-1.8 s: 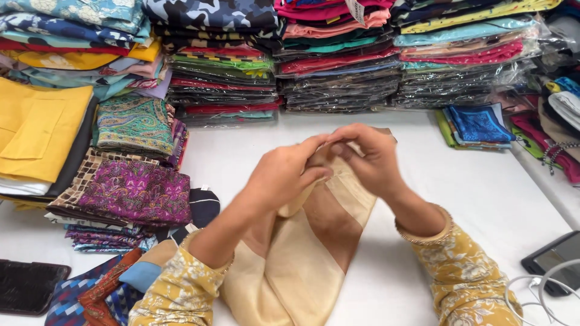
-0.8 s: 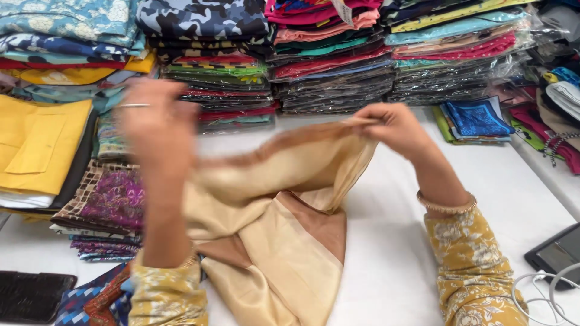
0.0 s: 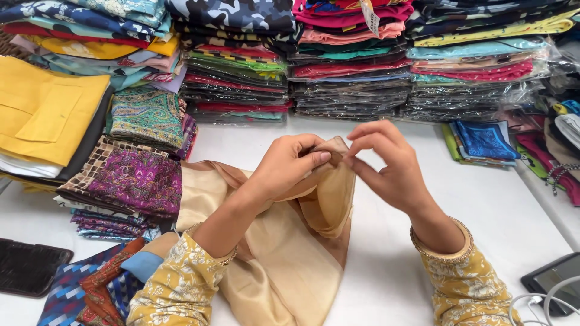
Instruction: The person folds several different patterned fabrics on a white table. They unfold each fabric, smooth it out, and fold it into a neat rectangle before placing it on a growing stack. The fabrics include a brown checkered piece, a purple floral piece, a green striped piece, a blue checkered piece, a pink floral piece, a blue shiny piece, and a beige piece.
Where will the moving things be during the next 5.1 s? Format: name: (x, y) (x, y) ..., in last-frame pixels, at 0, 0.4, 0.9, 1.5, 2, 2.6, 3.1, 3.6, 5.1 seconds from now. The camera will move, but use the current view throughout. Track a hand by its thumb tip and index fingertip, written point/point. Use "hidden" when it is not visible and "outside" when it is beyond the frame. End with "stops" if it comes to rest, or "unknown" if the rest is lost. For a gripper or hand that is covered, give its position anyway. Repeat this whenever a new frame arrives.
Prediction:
beige satin scarf with brown stripes: (285, 231) (285, 234) (278, 236) (286, 237) (283, 234) (294, 192) (307, 188) (315, 185) (309, 62)
left hand: (329, 156)/(334, 152) (328, 148)/(335, 162) (317, 143)/(324, 138) (334, 166)/(344, 147) (321, 148)/(334, 140) (230, 110)/(241, 102) (221, 112)/(240, 104) (225, 101)/(216, 93) (141, 30)/(136, 28)
right hand: (345, 160)/(353, 147) (335, 169)/(336, 150) (350, 164)/(353, 154) (348, 161)/(350, 153) (346, 162)/(346, 162) (468, 86)/(475, 87) (521, 80)/(536, 80) (531, 80)/(541, 79) unknown

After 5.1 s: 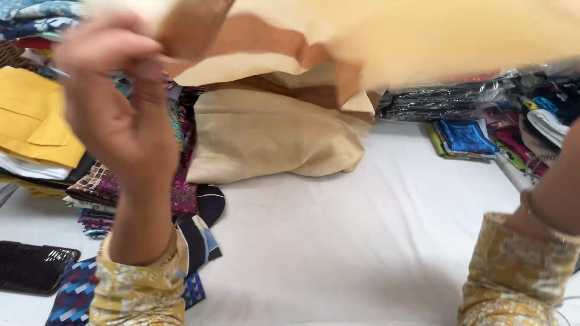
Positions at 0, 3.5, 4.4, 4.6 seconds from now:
beige satin scarf with brown stripes: (299, 77) (364, 189) (425, 201) (369, 183)
left hand: (149, 51)/(145, 49) (357, 147)/(357, 141) (297, 153)/(298, 150) (271, 121)/(276, 109)

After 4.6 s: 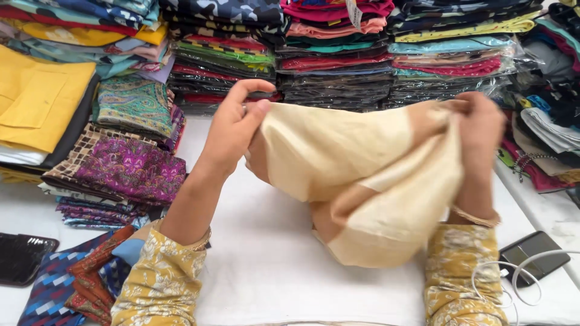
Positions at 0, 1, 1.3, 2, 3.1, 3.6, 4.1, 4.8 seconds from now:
beige satin scarf with brown stripes: (362, 172) (335, 224) (336, 226) (443, 213) (351, 52) (346, 106) (341, 158) (310, 196)
left hand: (268, 104)/(273, 91) (333, 156)/(329, 157) (332, 155)/(327, 156) (274, 156)/(273, 146) outside unknown
right hand: (453, 106)/(461, 100) (343, 152)/(340, 145) (341, 162)/(338, 150) (565, 127)/(567, 123) unknown

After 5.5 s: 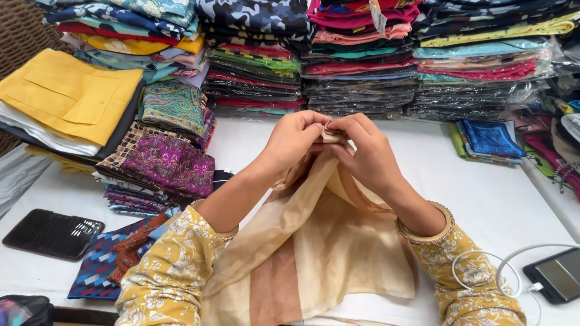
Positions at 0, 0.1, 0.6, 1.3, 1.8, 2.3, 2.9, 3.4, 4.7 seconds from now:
beige satin scarf with brown stripes: (313, 231) (313, 232) (317, 172) (355, 86) (347, 229) (340, 226) (335, 210) (337, 205) (340, 211)
left hand: (321, 125)/(333, 124) (323, 139)/(335, 135) (269, 76)/(262, 55) (268, 86)/(272, 67) (277, 316)/(279, 304) (284, 190)/(286, 185) (294, 174)/(291, 161) (284, 177)/(296, 175) (316, 257)/(328, 226)
right hand: (332, 143)/(333, 125) (342, 135)/(341, 125) (394, 60)/(395, 58) (472, 67)/(478, 64) (466, 313)/(460, 305) (387, 179)/(382, 174) (360, 175)/(362, 160) (386, 181)/(379, 171) (369, 199)/(366, 181)

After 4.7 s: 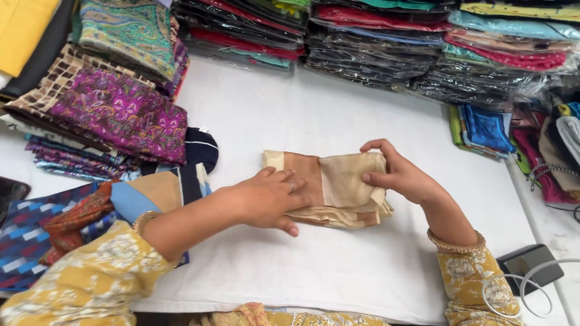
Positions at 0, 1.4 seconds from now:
beige satin scarf with brown stripes: (328, 187) (292, 183)
left hand: (299, 237)/(312, 201) (269, 170)/(263, 149)
right hand: (361, 178)/(359, 156) (307, 175)/(309, 156)

